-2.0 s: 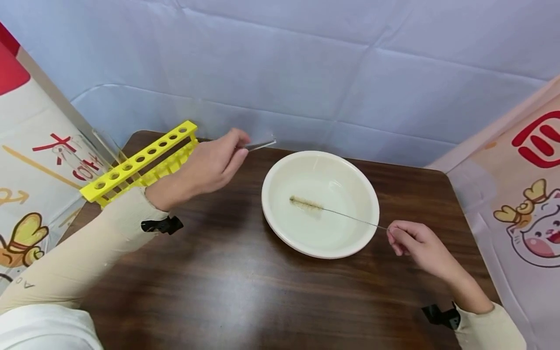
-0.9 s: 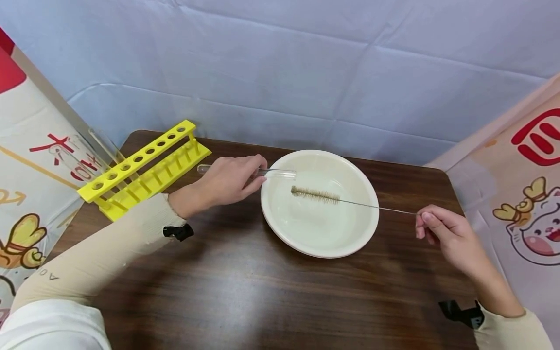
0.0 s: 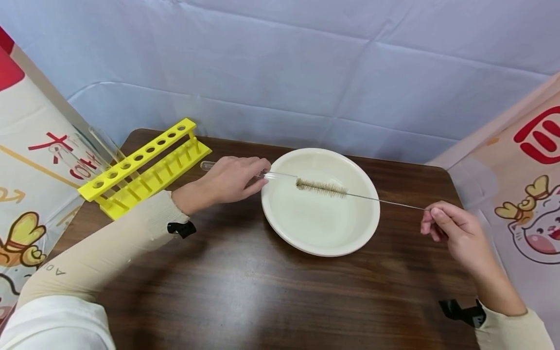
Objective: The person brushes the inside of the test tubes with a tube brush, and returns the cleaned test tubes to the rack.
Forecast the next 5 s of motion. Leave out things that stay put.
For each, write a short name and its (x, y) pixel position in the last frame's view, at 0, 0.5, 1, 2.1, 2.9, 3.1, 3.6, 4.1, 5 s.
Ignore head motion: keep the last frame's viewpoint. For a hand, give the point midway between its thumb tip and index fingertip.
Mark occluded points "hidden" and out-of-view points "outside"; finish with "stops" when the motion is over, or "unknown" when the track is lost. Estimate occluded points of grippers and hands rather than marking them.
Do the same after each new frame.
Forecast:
wire test tube brush: (361, 196) (359, 200) (352, 201) (329, 190) (300, 185) (300, 184) (306, 190) (306, 193) (327, 198)
clear glass test tube: (249, 172) (251, 177) (253, 175) (267, 173) (286, 179) (287, 178) (291, 182) (289, 185) (267, 178)
left hand: (275, 176) (276, 181) (279, 179) (288, 180) (307, 186) (307, 187) (309, 191) (307, 195) (292, 189)
right hand: (435, 216) (434, 217) (423, 220) (397, 209) (360, 209) (362, 207) (373, 215) (376, 216) (399, 216)

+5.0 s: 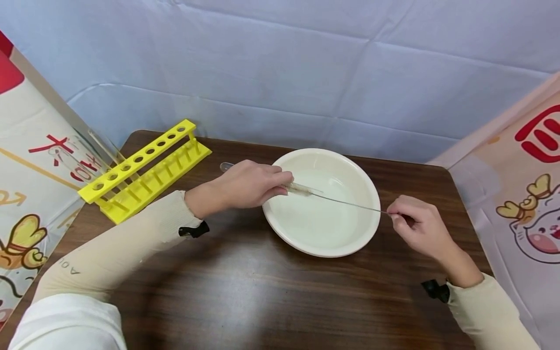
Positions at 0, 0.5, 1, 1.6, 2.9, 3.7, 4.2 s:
wire test tube brush: (326, 198) (344, 197) (353, 198) (359, 195) (311, 192) (298, 185) (300, 189)
clear glass test tube: (266, 179) (258, 175) (257, 175) (254, 173) (282, 181) (283, 179) (286, 185)
left hand: (290, 189) (282, 182) (279, 181) (277, 179) (301, 191) (303, 189) (305, 194)
right hand: (399, 216) (418, 216) (432, 215) (438, 217) (382, 206) (359, 218) (366, 217)

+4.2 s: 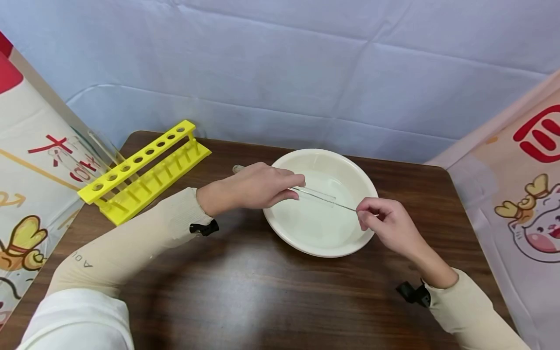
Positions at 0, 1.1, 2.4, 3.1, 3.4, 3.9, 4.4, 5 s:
wire test tube brush: (298, 190) (325, 198) (346, 203) (348, 206) (349, 205) (354, 203) (341, 197) (322, 188)
clear glass test tube: (284, 185) (262, 181) (246, 178) (247, 179) (247, 177) (252, 177) (256, 173) (261, 171)
left hand: (303, 194) (283, 191) (269, 186) (269, 186) (270, 184) (274, 183) (280, 178) (284, 175)
right hand: (364, 217) (397, 213) (419, 218) (423, 220) (427, 218) (430, 214) (412, 218) (392, 214)

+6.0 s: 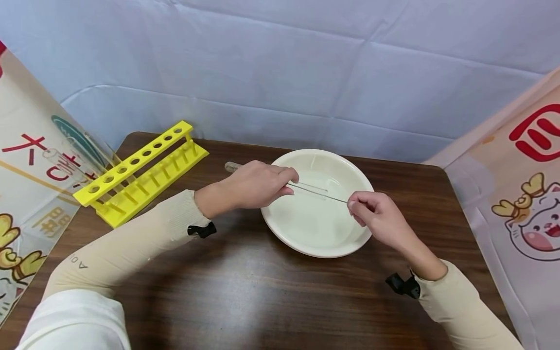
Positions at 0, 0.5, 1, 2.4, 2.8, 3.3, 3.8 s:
wire test tube brush: (292, 185) (293, 188) (293, 188) (328, 194) (346, 196) (364, 191) hidden
clear glass test tube: (277, 180) (279, 182) (277, 180) (261, 177) (243, 170) (231, 164) hidden
left hand: (300, 187) (299, 191) (296, 190) (281, 184) (265, 178) (253, 167) unknown
right hand: (357, 210) (363, 212) (367, 214) (406, 217) (422, 220) (429, 227) unknown

